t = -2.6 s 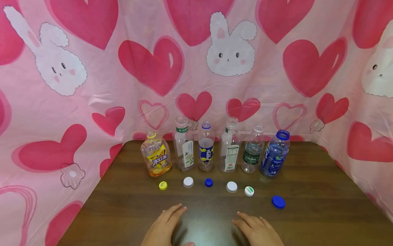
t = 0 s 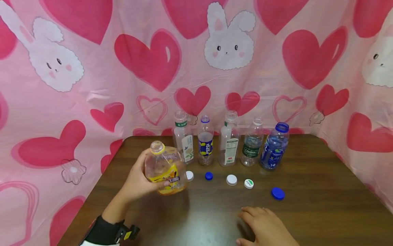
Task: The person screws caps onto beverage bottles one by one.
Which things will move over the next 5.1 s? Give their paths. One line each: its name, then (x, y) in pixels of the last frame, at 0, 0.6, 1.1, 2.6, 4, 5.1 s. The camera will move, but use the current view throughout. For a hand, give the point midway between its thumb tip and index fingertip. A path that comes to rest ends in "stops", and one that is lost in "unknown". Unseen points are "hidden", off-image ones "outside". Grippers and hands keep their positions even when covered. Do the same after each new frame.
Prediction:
wide clear bottle with yellow label: (165, 170) (195, 226) (196, 230) (195, 226) (200, 227) (203, 230)
yellow bottle cap: (163, 180) (163, 180) (163, 180) hidden (215, 189) (212, 205)
left hand: (159, 166) (191, 222) (191, 227) (190, 223) (198, 222) (203, 222)
right hand: (236, 233) (237, 233) (224, 215) (161, 188) (211, 195) (210, 206)

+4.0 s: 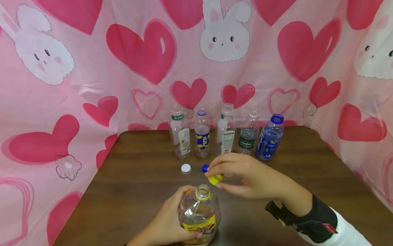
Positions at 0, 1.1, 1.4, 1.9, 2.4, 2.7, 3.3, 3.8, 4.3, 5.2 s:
wide clear bottle with yellow label: (200, 217) (203, 218) (202, 219) (203, 216) (203, 213) (202, 212) (202, 209) (204, 208) (204, 208) (205, 211)
yellow bottle cap: (215, 178) (212, 193) (211, 193) (213, 189) (213, 181) (213, 181) (214, 176) (216, 174) (216, 174) (218, 179)
left hand: (197, 212) (202, 212) (199, 215) (202, 211) (203, 204) (203, 206) (203, 200) (205, 200) (205, 200) (206, 203)
right hand: (210, 185) (209, 195) (211, 196) (210, 194) (206, 185) (205, 188) (209, 180) (209, 180) (212, 175) (209, 181)

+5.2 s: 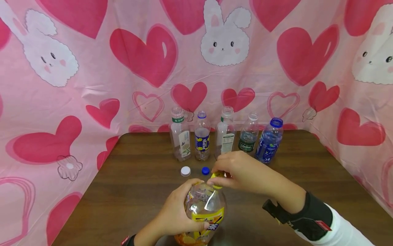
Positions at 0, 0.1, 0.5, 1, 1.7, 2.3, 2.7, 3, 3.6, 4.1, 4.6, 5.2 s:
wide clear bottle with yellow label: (204, 212) (202, 212) (203, 214) (205, 212) (205, 213) (204, 213) (205, 216) (205, 210) (203, 206) (203, 202) (201, 186) (200, 187)
yellow bottle cap: (217, 180) (215, 179) (216, 182) (217, 180) (217, 180) (216, 179) (217, 182) (216, 176) (214, 169) (215, 170) (213, 164) (211, 163)
left hand: (205, 205) (204, 204) (204, 206) (205, 203) (206, 205) (205, 205) (205, 209) (206, 200) (204, 195) (205, 193) (199, 183) (200, 184)
right hand: (208, 182) (207, 179) (213, 184) (210, 182) (214, 183) (210, 181) (214, 187) (210, 180) (210, 173) (211, 173) (207, 164) (203, 164)

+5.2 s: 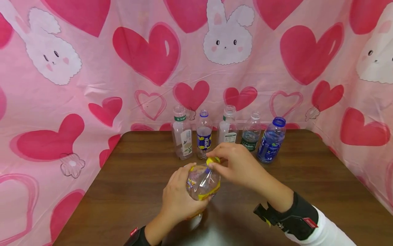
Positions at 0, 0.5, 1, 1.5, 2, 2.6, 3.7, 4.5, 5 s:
wide clear bottle with yellow label: (201, 186) (188, 191) (151, 156) (151, 147) (154, 145) stops
yellow bottle cap: (212, 162) (189, 158) (144, 130) (145, 124) (148, 123) stops
clear bottle with green neck band and white label: (182, 133) (182, 133) (182, 133) (182, 133) (182, 133) (182, 133) (183, 135) (179, 139) (197, 202)
left hand: (201, 183) (186, 181) (143, 148) (143, 140) (147, 138) (142, 135) (179, 126) (176, 132) (195, 192)
right hand: (205, 163) (213, 178) (211, 217) (213, 226) (212, 226) (211, 227) (210, 230) (214, 226) (224, 215)

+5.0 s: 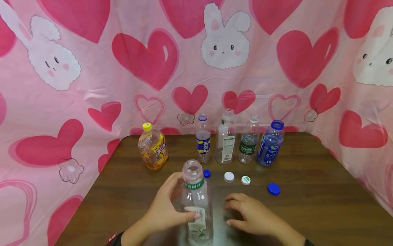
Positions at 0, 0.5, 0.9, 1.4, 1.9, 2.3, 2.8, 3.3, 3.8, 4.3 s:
clear bottle with green neck band and white label: (196, 205) (206, 220) (210, 221) (211, 221) (211, 219) (201, 214) (208, 214) (211, 218) (212, 211) (210, 206)
white bottle cap: (186, 173) (186, 173) (186, 173) (182, 175) (181, 176) (201, 170) (222, 167) (220, 180) (221, 175) (220, 169)
left hand: (194, 195) (204, 219) (209, 224) (209, 221) (210, 220) (202, 209) (208, 208) (212, 210) (214, 203) (214, 197)
right hand: (223, 219) (218, 207) (182, 177) (176, 181) (176, 180) (195, 174) (218, 175) (216, 191) (214, 182) (211, 173)

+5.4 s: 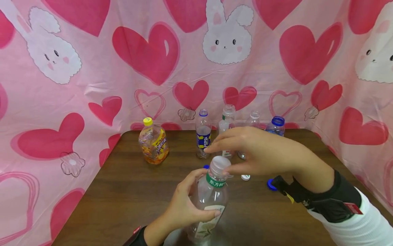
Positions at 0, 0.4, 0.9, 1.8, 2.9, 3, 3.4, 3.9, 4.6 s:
clear bottle with green neck band and white label: (209, 202) (213, 206) (211, 202) (209, 209) (196, 183) (190, 173) (178, 146) (181, 136) (181, 132)
white bottle cap: (220, 165) (222, 171) (219, 167) (216, 170) (197, 151) (188, 142) (176, 119) (177, 112) (178, 107)
left hand: (212, 194) (214, 196) (214, 190) (209, 198) (195, 174) (188, 165) (176, 136) (177, 127) (175, 124)
right hand: (212, 167) (218, 176) (214, 168) (213, 174) (218, 171) (220, 179) (219, 211) (216, 228) (215, 230)

